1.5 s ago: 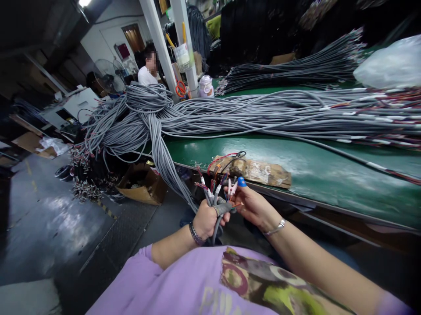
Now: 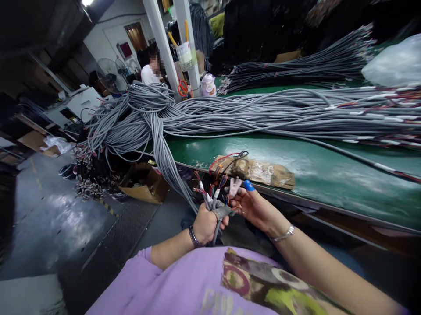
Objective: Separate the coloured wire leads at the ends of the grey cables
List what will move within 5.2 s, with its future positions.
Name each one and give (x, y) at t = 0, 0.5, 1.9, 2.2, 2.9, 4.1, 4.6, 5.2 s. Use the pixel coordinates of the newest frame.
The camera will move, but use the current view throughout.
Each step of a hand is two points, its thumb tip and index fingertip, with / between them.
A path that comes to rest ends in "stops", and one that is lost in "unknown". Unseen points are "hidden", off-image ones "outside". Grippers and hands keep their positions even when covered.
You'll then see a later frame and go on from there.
bunch of grey cables with coloured leads: (211, 202) (210, 206) (211, 205) (219, 208) (216, 207) (213, 199) (217, 197) (214, 202)
left hand: (232, 205)/(225, 214) (230, 205)/(224, 218) (232, 208)/(224, 218) (240, 219)/(232, 228) (238, 212)/(233, 218) (232, 203)/(228, 209) (237, 205)/(232, 212) (234, 206)/(229, 214)
right hand: (242, 182)/(231, 192) (231, 208)/(235, 210) (236, 201)/(237, 211) (227, 209)/(231, 214) (231, 205)/(234, 210) (244, 178)/(233, 191) (238, 178)/(229, 190) (238, 179)/(233, 188)

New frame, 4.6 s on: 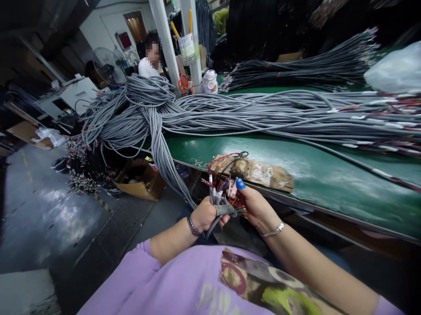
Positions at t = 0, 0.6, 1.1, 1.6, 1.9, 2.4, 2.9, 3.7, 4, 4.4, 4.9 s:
bunch of grey cables with coloured leads: (215, 197) (211, 202) (214, 200) (210, 202) (211, 201) (209, 203) (208, 201) (209, 207) (215, 212) (208, 207) (209, 208)
left hand: (235, 206)/(229, 212) (232, 206)/(226, 214) (236, 201)/(231, 210) (232, 204)/(228, 212) (232, 200)/(229, 210) (231, 203)/(227, 212) (228, 199)/(226, 207) (229, 205)/(226, 215) (239, 218)/(232, 227) (229, 207)/(226, 214) (228, 209)/(227, 215)
right hand: (237, 178)/(227, 190) (237, 180)/(231, 188) (238, 178)/(231, 189) (236, 179)/(230, 187) (237, 177)/(229, 187) (241, 177)/(230, 186) (240, 179)/(226, 186) (233, 197)/(231, 204) (224, 209)/(224, 213) (235, 202)/(232, 205) (220, 205)/(225, 208)

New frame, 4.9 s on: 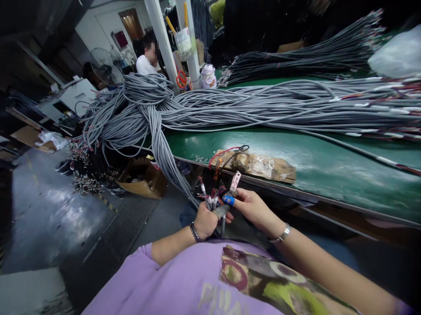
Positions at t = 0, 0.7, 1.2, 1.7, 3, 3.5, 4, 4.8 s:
bunch of grey cables with coloured leads: (211, 203) (204, 197) (213, 189) (216, 191) (213, 196) (213, 196) (210, 195) (208, 199)
left hand: (230, 203)/(229, 209) (222, 196)/(224, 202) (233, 194)/(231, 200) (237, 198)/(234, 204) (234, 196)/(233, 204) (235, 197)/(232, 205) (232, 193)/(232, 202) (229, 197)/(229, 206)
right hand: (222, 199)/(227, 203) (243, 188)/(240, 197) (239, 174)/(237, 187) (239, 170)/(230, 181) (241, 173)/(231, 184) unknown

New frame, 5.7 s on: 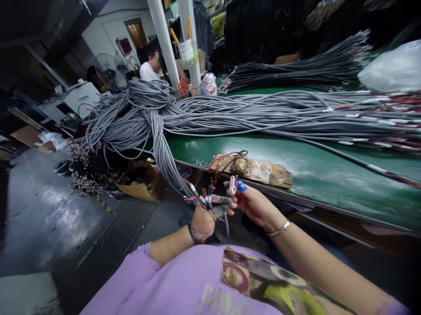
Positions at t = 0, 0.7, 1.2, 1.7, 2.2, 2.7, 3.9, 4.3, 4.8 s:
bunch of grey cables with coloured leads: (207, 202) (209, 202) (208, 205) (208, 204) (169, 206) (188, 206) (204, 217) (189, 193) (198, 195)
left hand: (230, 206)/(228, 202) (233, 204)/(234, 201) (232, 207)/(230, 205) (228, 208)/(223, 198) (184, 205)/(187, 197) (202, 216)/(208, 205) (221, 237)/(227, 226) (201, 187)/(209, 187) (215, 196)/(217, 194)
right hand: (238, 182)/(232, 191) (238, 174)/(228, 185) (246, 185)/(241, 194) (253, 203)/(252, 205) (268, 226)/(269, 226) (223, 221)/(227, 224) (212, 218)/(217, 218) (227, 228)/(222, 219) (226, 230)/(227, 231)

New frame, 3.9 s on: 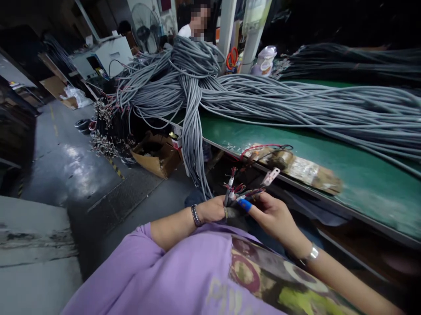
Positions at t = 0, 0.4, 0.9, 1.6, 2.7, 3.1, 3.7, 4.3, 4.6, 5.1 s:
bunch of grey cables with coloured leads: (230, 198) (223, 170) (227, 176) (213, 170) (243, 196) (237, 190) (243, 196) (240, 194) (238, 191) (243, 180)
left hand: (248, 219)/(251, 212) (241, 166)/(246, 169) (253, 179)/(249, 179) (233, 174)/(237, 173) (268, 211)/(253, 216) (257, 193)/(251, 204) (267, 209)/(252, 214) (261, 202)/(249, 210) (258, 197)/(249, 204) (266, 191)/(252, 196)
right hand: (240, 200)/(243, 202) (251, 214)/(246, 205) (247, 215)/(247, 217) (246, 219)/(248, 228) (262, 201)/(263, 206) (265, 200)/(265, 206) (263, 195)/(262, 200) (262, 199)/(258, 201) (262, 197)/(259, 201) (281, 176)/(266, 184)

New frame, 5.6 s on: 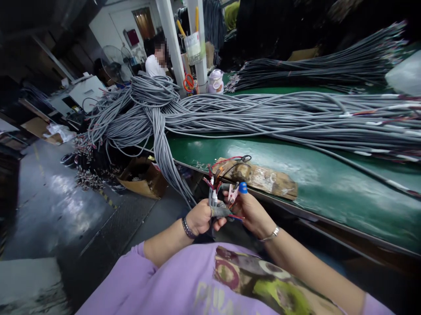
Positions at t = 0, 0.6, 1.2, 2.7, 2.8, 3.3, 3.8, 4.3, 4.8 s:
bunch of grey cables with coloured leads: (213, 199) (213, 203) (213, 204) (211, 207) (208, 207) (210, 201) (211, 201) (209, 202) (209, 206)

